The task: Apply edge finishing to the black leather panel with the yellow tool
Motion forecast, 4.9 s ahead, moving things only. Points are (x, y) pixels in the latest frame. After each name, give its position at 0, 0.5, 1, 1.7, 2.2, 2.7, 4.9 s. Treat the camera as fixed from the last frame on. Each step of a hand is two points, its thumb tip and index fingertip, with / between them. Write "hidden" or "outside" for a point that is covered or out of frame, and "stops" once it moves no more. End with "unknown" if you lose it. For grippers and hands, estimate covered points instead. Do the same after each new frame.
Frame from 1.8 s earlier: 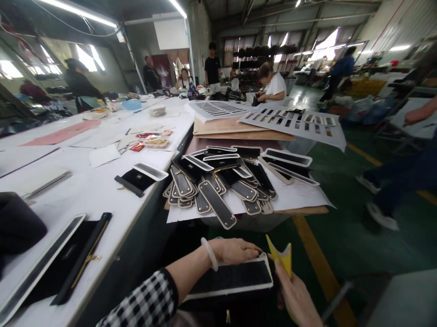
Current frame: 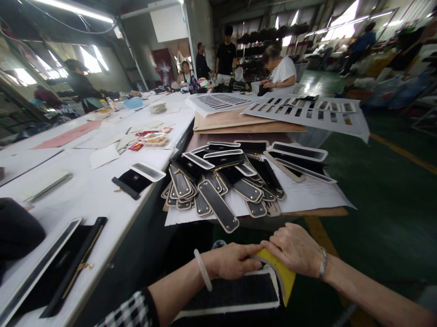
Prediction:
yellow plastic edging tool: (283, 269) (284, 275) (283, 281) (281, 297) (283, 305) (331, 286) (327, 290)
black leather bag with white-edged panel: (234, 293) (232, 296) (230, 298) (224, 297) (226, 296) (227, 293) (237, 297)
left hand: (263, 268)/(268, 249) (263, 268)/(268, 260) (264, 269)/(271, 262) (266, 258)/(269, 268) (271, 273)/(276, 270) (269, 273)/(276, 273) (270, 278)/(277, 270)
right hand: (262, 239)/(276, 252) (263, 243)/(276, 255) (265, 247)/(277, 260) (273, 262)/(278, 275) (276, 270)/(279, 282) (323, 280)/(305, 267) (297, 279)/(285, 290)

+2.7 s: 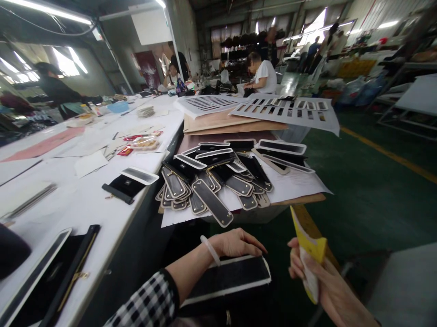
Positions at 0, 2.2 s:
black leather bag with white-edged panel: (225, 279) (235, 281)
right hand: (303, 250)/(290, 245) (281, 251)/(273, 263)

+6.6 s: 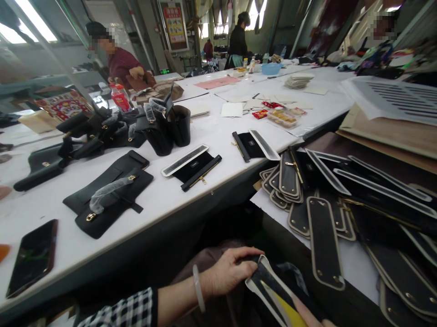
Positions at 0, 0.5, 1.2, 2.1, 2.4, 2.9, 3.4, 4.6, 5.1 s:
yellow plastic edging tool: hidden (289, 279) (273, 247) (271, 245) (272, 247) (274, 249) (278, 261) (309, 281) (307, 246)
black leather bag with white-edged panel: (279, 302) (275, 295) (274, 286) (274, 282) (274, 283) (276, 287) (278, 291) (282, 303) (282, 306)
left hand: (261, 268)/(267, 257) (256, 268)/(266, 262) (258, 267)/(244, 229) (261, 262)/(266, 251) (260, 262)/(265, 251) (256, 266)/(263, 237) (256, 265)/(272, 253) (263, 260)/(274, 261) (261, 258)/(273, 258)

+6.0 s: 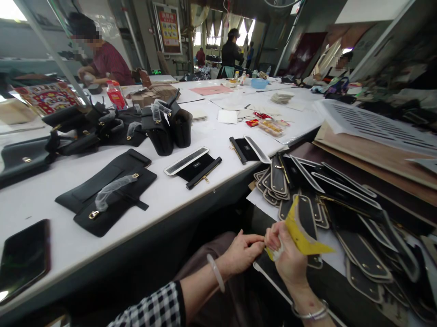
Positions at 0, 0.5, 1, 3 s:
yellow plastic edging tool: (296, 236) (303, 249) (275, 240) (264, 237)
black leather bag with white-edged panel: (290, 291) (292, 296) (292, 293) (293, 300)
right hand: (283, 223)/(279, 239) (284, 241)/(291, 248) (266, 244)/(271, 248) (256, 239)/(264, 247)

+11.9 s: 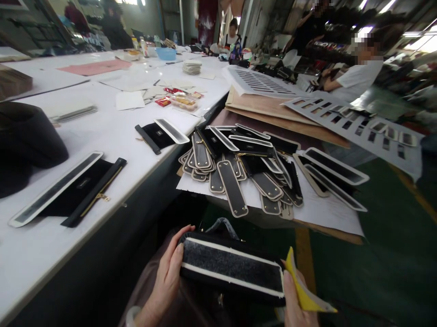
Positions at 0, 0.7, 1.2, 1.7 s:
black leather bag with white-edged panel: (232, 268) (232, 268) (232, 269) (221, 272)

